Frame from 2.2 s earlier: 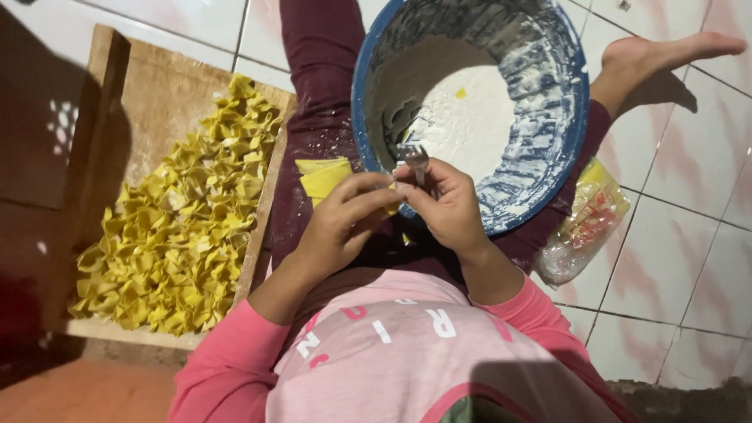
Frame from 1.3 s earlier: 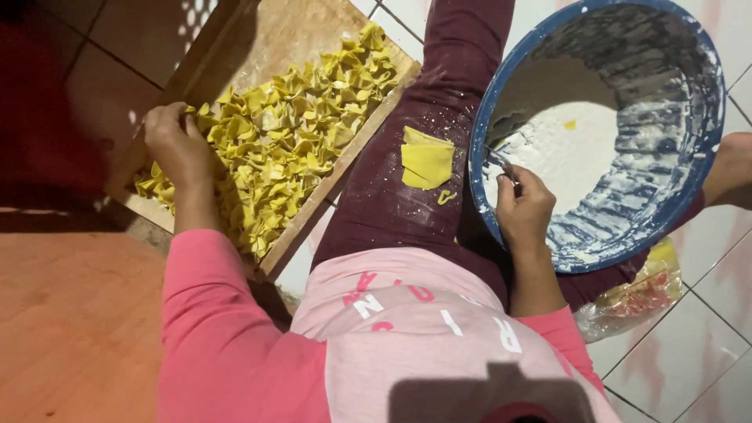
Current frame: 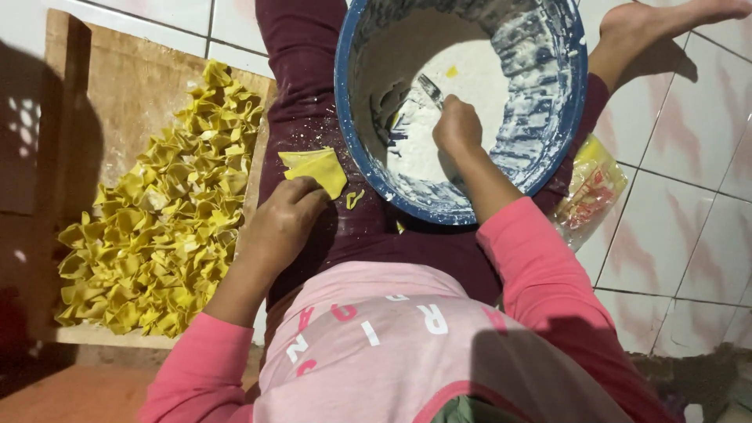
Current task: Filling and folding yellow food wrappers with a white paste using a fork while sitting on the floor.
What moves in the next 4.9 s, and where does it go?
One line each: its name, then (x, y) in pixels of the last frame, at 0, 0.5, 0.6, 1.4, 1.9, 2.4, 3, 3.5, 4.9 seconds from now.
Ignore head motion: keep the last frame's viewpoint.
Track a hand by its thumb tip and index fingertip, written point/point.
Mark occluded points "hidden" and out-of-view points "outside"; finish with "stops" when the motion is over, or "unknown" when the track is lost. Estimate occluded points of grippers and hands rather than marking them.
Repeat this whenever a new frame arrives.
metal fork: (431, 90) (420, 115) (425, 112) (385, 135) (390, 136) (393, 132) (395, 141) (394, 141) (389, 175)
yellow wrapper: (318, 172) (318, 172) (320, 170) (359, 157) (359, 156) (314, 158) (343, 175) (366, 176) (354, 162)
yellow wrapper: hidden hidden hidden hidden hidden (364, 159) (367, 150) (353, 147) (353, 147)
left hand: (324, 202)/(325, 200) (322, 199)/(321, 195) (317, 193)/(318, 193) (364, 172)/(365, 171) (370, 177)/(367, 173) (284, 161)/(293, 150) (331, 167)/(334, 154) (353, 183)/(357, 160) (323, 143)/(353, 131)
right hand: (449, 118)/(448, 113) (436, 132)/(431, 131) (440, 133)/(436, 132) (375, 172)/(383, 149) (376, 164)/(387, 147) (384, 161)/(390, 146) (376, 170)/(389, 144) (380, 162)/(383, 164) (413, 185)/(407, 173)

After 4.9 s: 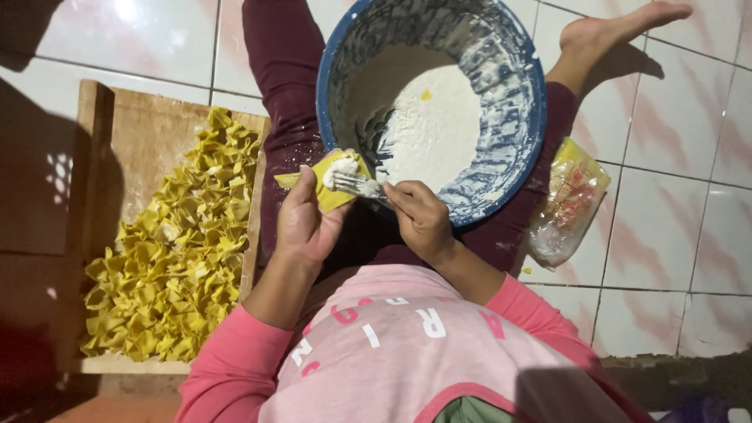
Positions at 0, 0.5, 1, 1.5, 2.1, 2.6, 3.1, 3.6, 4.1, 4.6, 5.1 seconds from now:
metal fork: (367, 188) (391, 182) (390, 214) (393, 207) (400, 196) (396, 183) (366, 191) (361, 160) (373, 160) (415, 162) (414, 175)
yellow wrapper: (337, 182) (359, 183) (395, 202) (382, 219) (387, 214) (380, 212) (343, 208) (132, 208) (69, 221) (96, 232) (96, 232)
yellow wrapper: (337, 168) (337, 168) (337, 168) (337, 168) (337, 168) (337, 168) (337, 168) (337, 168) (337, 168) (344, 178) (352, 172)
left hand: (304, 166)/(333, 153) (317, 160)/(349, 146) (358, 180)/(388, 179) (352, 193)/(374, 176) (370, 215)/(371, 200) (371, 213)/(366, 196) (353, 205)/(355, 192) (153, 199)/(148, 195) (91, 215)/(71, 217) (343, 198)/(339, 186) (353, 187)/(354, 183)
right hand: (390, 196)/(383, 184) (418, 196)/(410, 195) (412, 201)/(403, 205) (399, 205)/(398, 203) (404, 202)/(401, 193) (389, 196)/(388, 207) (368, 200)/(362, 199) (364, 170)/(361, 165) (373, 172)/(371, 167) (436, 172)/(433, 170) (432, 177)/(430, 179)

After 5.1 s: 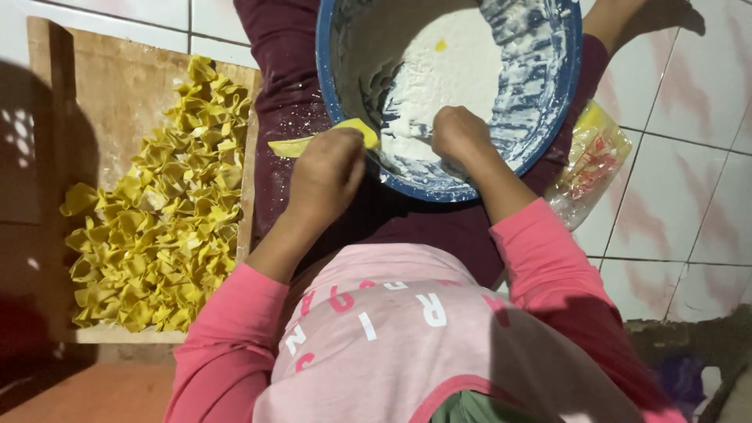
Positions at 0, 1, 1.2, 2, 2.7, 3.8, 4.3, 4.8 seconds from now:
metal fork: (425, 136) (365, 120) (371, 116) (374, 121) (375, 114) (370, 127) (366, 132) (393, 126)
yellow wrapper: (358, 133) (349, 133) (353, 133) (305, 145) (314, 141) (341, 131) (346, 141) (367, 128)
torn yellow wrapper scrap: hidden hidden hidden (358, 141) (366, 127) (394, 140) hidden hidden
left hand: (361, 152)/(362, 148) (346, 140)/(340, 140) (344, 140)/(347, 140) (291, 144)/(287, 138) (302, 138)/(305, 120) (309, 109)/(342, 98) (345, 110)/(368, 107) (361, 127)/(371, 110)
right hand: (445, 139)/(442, 142) (355, 155)/(372, 114) (355, 160)/(381, 110) (371, 153)/(381, 114) (385, 135)/(386, 112) (375, 139)/(378, 116) (360, 139)/(362, 116) (381, 124)/(380, 127)

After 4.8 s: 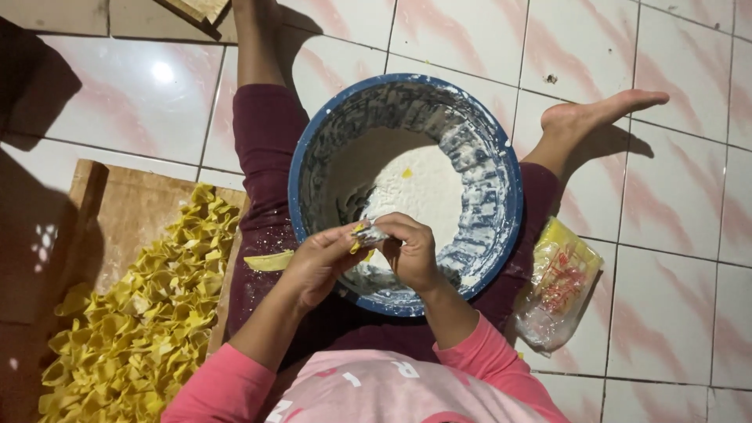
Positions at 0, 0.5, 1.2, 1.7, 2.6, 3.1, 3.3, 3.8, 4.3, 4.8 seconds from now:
metal fork: (374, 234) (365, 244) (370, 202) (369, 203) (374, 204) (370, 214) (371, 211) (370, 209) (360, 207) (353, 211)
yellow wrapper: (360, 239) (355, 235) (348, 234) (351, 228) (352, 227) (348, 227) (351, 231) (240, 223) (91, 282) (102, 288)
left hand: (352, 236)/(361, 224) (357, 238)/(359, 227) (350, 230)/(348, 217) (349, 230)/(347, 217) (346, 231)/(345, 221) (345, 235)/(345, 228) (350, 248)/(344, 216) (242, 223)/(243, 219) (95, 281)/(88, 279) (95, 291)/(87, 293)
right hand: (365, 233)/(365, 234) (365, 239)/(355, 230) (363, 223)/(358, 223) (363, 224)/(363, 227) (367, 219)/(362, 223) (352, 231)/(360, 228) (358, 229)/(360, 227) (360, 224)/(360, 227) (354, 225)/(354, 226) (350, 228)/(350, 231)

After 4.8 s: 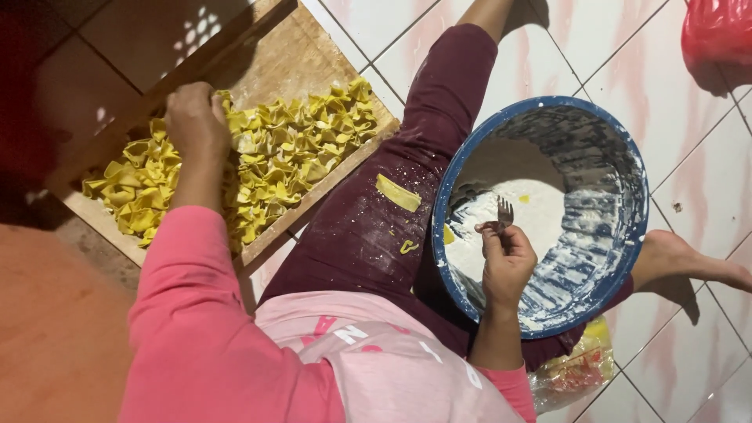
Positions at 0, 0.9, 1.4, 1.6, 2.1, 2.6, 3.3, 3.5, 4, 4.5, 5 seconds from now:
metal fork: (504, 217) (465, 214) (421, 224) (412, 227) (406, 228) (471, 215) (568, 261) (525, 250) (562, 317) (607, 405) (615, 406)
left hand: (216, 101)/(210, 99) (188, 121)/(189, 105) (192, 119)/(187, 103) (190, 120)/(194, 109) (187, 125)/(184, 128) (382, 138)/(405, 131) (486, 271)/(489, 269) (479, 306)/(480, 302) (540, 347)/(535, 348) (573, 411)/(571, 406) (574, 409)/(569, 413)
right hand: (487, 228)/(486, 231) (460, 232)/(459, 222) (425, 239)/(424, 231) (418, 243)/(414, 232) (414, 243)/(410, 234) (473, 232)/(465, 222) (552, 280)/(550, 272) (524, 283)/(524, 275) (609, 415)/(614, 410) (578, 401)/(585, 395) (597, 412)/(597, 413)

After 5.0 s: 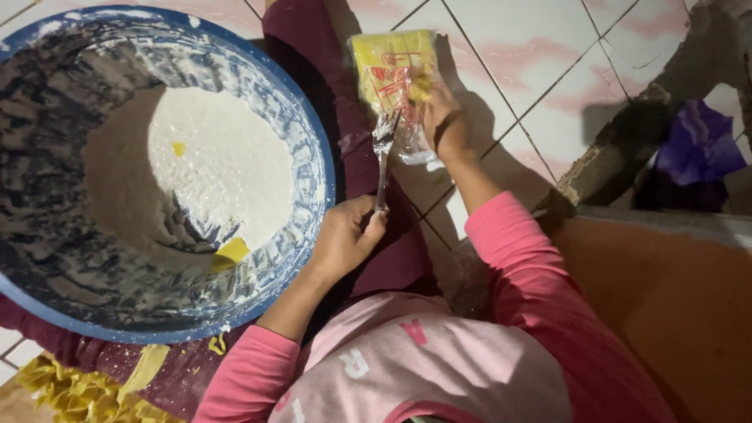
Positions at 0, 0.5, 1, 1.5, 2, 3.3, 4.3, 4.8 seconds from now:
metal fork: (383, 159) (174, 221) outside (57, 350) (208, 212) (152, 311) (126, 395) (157, 403)
stack of yellow wrappers: (419, 88) (335, 184) (153, 416) (133, 403) (148, 392) (105, 409) stops
yellow wrapper: hidden hidden hidden hidden hidden (118, 365) (135, 396) (144, 377)
left hand: (379, 219)/(385, 218) (247, 277)/(257, 287) outside (175, 399)/(167, 384) (189, 408)/(191, 403) (83, 384)/(103, 378) (111, 390)/(144, 332) (170, 365)/(156, 343)
right hand: (424, 100)/(426, 98) (350, 179)/(350, 174) (154, 413)/(126, 415) (88, 364)/(99, 369) (235, 201)/(237, 201) (188, 295)/(162, 305) (111, 422)/(115, 377) (133, 379)/(126, 396)

